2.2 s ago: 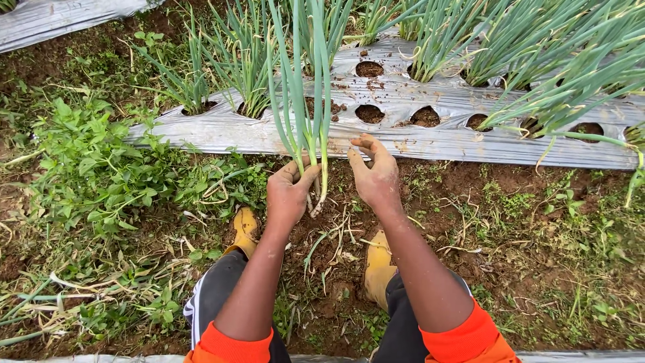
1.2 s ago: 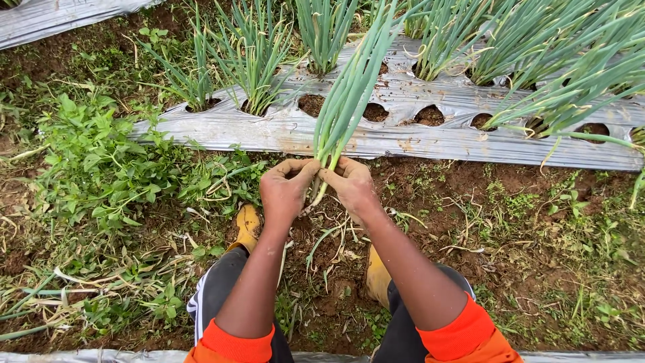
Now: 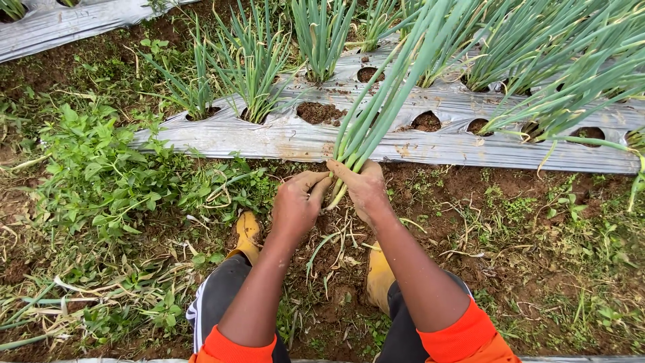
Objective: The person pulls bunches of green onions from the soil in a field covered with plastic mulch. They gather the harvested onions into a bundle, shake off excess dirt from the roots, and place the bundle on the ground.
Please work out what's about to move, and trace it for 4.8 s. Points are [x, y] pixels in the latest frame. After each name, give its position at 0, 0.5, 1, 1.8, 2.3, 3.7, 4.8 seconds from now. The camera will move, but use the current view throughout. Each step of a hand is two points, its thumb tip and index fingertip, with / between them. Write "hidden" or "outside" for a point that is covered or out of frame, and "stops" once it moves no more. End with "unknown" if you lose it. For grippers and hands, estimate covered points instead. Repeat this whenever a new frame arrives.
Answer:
bunch of green onions: [375, 119] [404, 119] [399, 120] [410, 123] [398, 122] [342, 129] [351, 126]
left hand: [325, 179]/[327, 178] [333, 184]/[327, 173] [322, 178]/[323, 174] [307, 174]/[312, 168] [333, 184]/[332, 179] [337, 185]/[344, 195] [355, 197]/[349, 190]
right hand: [326, 164]/[332, 157] [332, 149]/[343, 150] [338, 151]/[336, 153] [361, 146]/[359, 146] [356, 149]/[352, 146] [328, 173]/[340, 150] [342, 163]/[341, 155]

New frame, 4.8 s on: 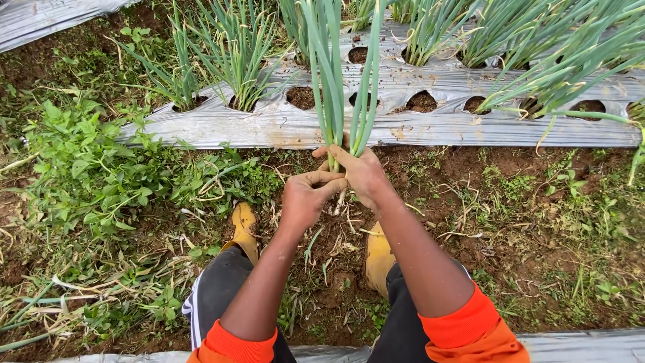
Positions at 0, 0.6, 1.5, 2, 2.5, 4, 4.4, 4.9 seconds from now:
bunch of green onions: [341, 109] [382, 101] [366, 106] [347, 110] stops
left hand: [347, 183]/[341, 177] [309, 164]/[313, 159] [324, 170]/[330, 166] [330, 172]/[328, 177] [315, 161]/[314, 167] [317, 169]/[317, 167] [320, 173]/[316, 171] [311, 164]/[312, 157]
right hand: [332, 149]/[333, 141] [358, 126]/[340, 115] [348, 131]/[328, 121] [340, 137]/[323, 126] [319, 153]/[318, 136] [325, 145]/[319, 134] stops

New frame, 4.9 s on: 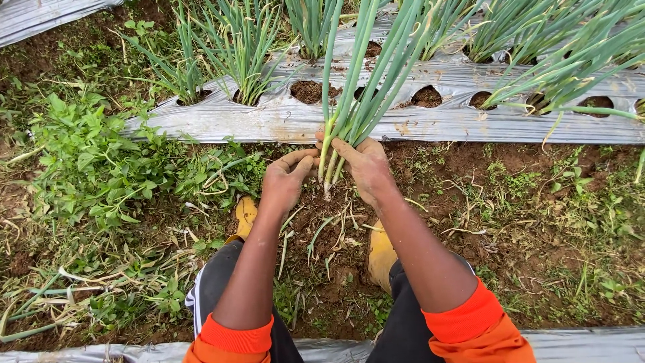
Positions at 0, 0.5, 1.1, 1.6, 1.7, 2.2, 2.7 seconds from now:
bunch of green onions: [355, 101] [342, 104] [337, 104] [332, 108] [332, 108] [338, 108] [343, 108]
left hand: [315, 159]/[316, 152] [341, 180]/[328, 174] [333, 170]/[325, 174] [333, 167]/[324, 173] [333, 164]/[326, 172] [329, 165]/[328, 172] [317, 158]/[326, 171]

